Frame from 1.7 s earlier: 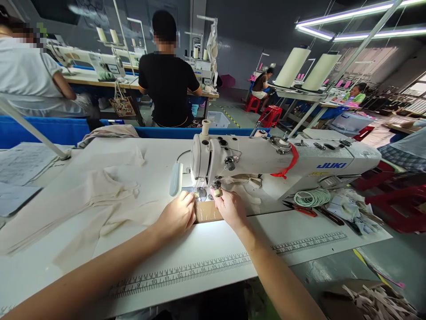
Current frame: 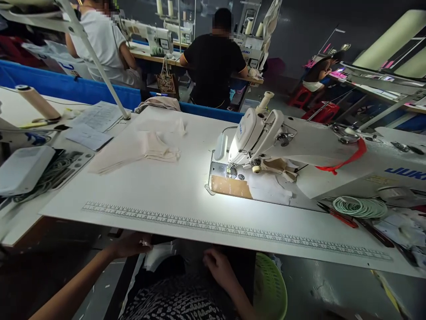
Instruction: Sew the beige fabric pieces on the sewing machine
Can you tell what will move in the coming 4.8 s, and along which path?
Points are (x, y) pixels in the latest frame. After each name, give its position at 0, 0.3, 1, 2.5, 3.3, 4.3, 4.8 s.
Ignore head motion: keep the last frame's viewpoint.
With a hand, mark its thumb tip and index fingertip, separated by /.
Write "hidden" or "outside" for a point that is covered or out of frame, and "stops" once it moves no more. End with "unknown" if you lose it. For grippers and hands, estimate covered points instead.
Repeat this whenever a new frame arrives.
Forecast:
sheer beige fabric panel: hidden hidden hidden (157, 154) (183, 188) stops
small translucent fabric strip: hidden hidden (273, 181) (263, 187) (230, 182) stops
left hand: (148, 248)/(150, 247) (177, 283)/(189, 279) (267, 181)/(267, 179) (166, 155)/(165, 156) (227, 179)/(218, 181) (220, 180)/(217, 181) (222, 180)/(217, 181)
right hand: (204, 256)/(203, 257) (268, 230)/(261, 230) (277, 189)/(276, 190) (258, 194)/(250, 189) (224, 193)/(225, 192) (226, 193)/(224, 187) (231, 191)/(226, 186)

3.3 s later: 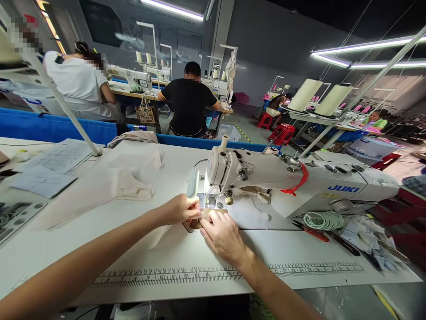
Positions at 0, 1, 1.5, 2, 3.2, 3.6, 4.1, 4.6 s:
sheer beige fabric panel: (156, 231) (162, 230) (161, 231) (158, 234) (156, 230) (158, 225) (160, 221) (157, 233)
small translucent fabric strip: (208, 215) (207, 215) (207, 213) (208, 213) (211, 208) (215, 204) (214, 204) (205, 210)
left hand: (204, 213)/(195, 216) (199, 213)/(196, 214) (201, 212)/(196, 214) (202, 217)/(203, 221) (203, 218)/(205, 209) (204, 217)/(205, 208) (202, 213)/(205, 206) (191, 200)/(190, 206)
right hand: (203, 228)/(204, 226) (204, 228)/(203, 221) (209, 225)/(205, 219) (206, 225)/(206, 226) (222, 213)/(217, 215) (225, 199)/(225, 207) (224, 199)/(224, 208) (217, 210)/(216, 218)

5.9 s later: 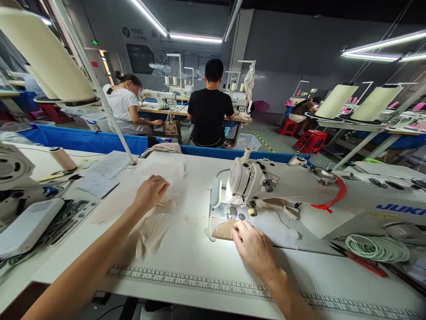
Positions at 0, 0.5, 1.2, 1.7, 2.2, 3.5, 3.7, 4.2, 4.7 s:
sheer beige fabric panel: (143, 197) (143, 190) (188, 248) (187, 245) (187, 246) (180, 228) (180, 227) stops
left hand: (167, 183)/(167, 187) (143, 171)/(146, 173) (221, 222)/(216, 227) (221, 221)/(217, 222) (222, 220)/(217, 222) (226, 229)/(230, 227) (226, 228)/(231, 225) (225, 228)/(225, 229) (226, 224)/(226, 223)
right hand: (237, 228)/(236, 235) (239, 231)/(228, 230) (231, 244)/(222, 237) (241, 243)/(229, 237) (237, 236)/(226, 225) (249, 230)/(238, 227) (245, 223)/(238, 220) (245, 210)/(244, 217) (244, 209)/(247, 223)

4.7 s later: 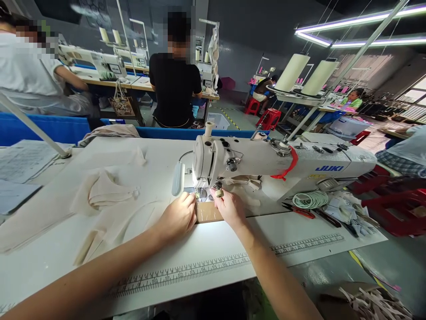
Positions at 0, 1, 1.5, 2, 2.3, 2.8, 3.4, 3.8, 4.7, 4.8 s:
sheer beige fabric panel: (105, 236) (69, 264) outside hidden hidden hidden hidden hidden hidden hidden
sheer beige fabric panel: (141, 222) (117, 302) (158, 317) hidden hidden hidden hidden hidden hidden hidden
sheer beige fabric panel: hidden hidden hidden hidden hidden hidden hidden (71, 208) (135, 249) (139, 248)
small translucent fabric strip: hidden hidden hidden hidden (239, 195) (243, 196) (241, 202) (242, 201) (198, 209) (199, 208)
left hand: (196, 209)/(197, 208) (99, 305)/outside (119, 319)/outside (218, 317)/(231, 317) (230, 201)/(233, 196) (240, 192)/(236, 199) (164, 204)/(165, 203) (97, 208)/(101, 212) (189, 210)/(184, 211) (192, 207)/(188, 208)
right hand: (213, 190)/(217, 203) outside (195, 292)/(194, 286) (255, 218)/(250, 220) (246, 200)/(244, 202) (248, 204)/(247, 207) (242, 196)/(243, 198) (243, 198)/(243, 195) (197, 222)/(198, 218) (198, 221)/(200, 218)

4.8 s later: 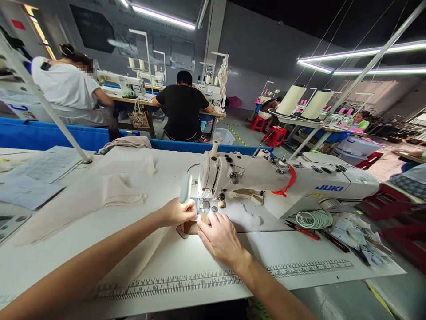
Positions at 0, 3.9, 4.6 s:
sheer beige fabric panel: (143, 252) (139, 249) (147, 270)
small translucent fabric strip: (202, 218) (203, 214) (181, 227)
right hand: (200, 231)/(202, 228) (215, 210)/(214, 218) (178, 226)/(185, 223)

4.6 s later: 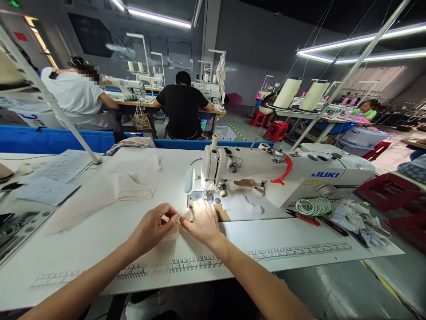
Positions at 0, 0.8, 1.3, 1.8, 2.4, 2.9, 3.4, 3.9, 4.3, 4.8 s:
sheer beige fabric panel: (160, 253) (145, 243) (125, 221) stops
sheer beige fabric panel: hidden hidden (108, 195) (131, 212) (167, 238) (168, 234) (167, 236) (160, 228) (159, 227) (157, 221)
small translucent fabric strip: (188, 216) (179, 218) (196, 216) (198, 217) (203, 210) (203, 209) (203, 209) hidden hidden hidden
left hand: (179, 215)/(176, 221) (145, 212)/(143, 225) (141, 191)/(146, 193) unknown
right hand: (185, 216)/(191, 214) (188, 217)/(180, 214) (210, 210)/(207, 212) (227, 214)/(217, 213) (213, 226)/(203, 220) (218, 224)/(206, 218) (216, 220)/(204, 211) (212, 219)/(205, 214) (214, 219)/(204, 213) (224, 211)/(212, 204)

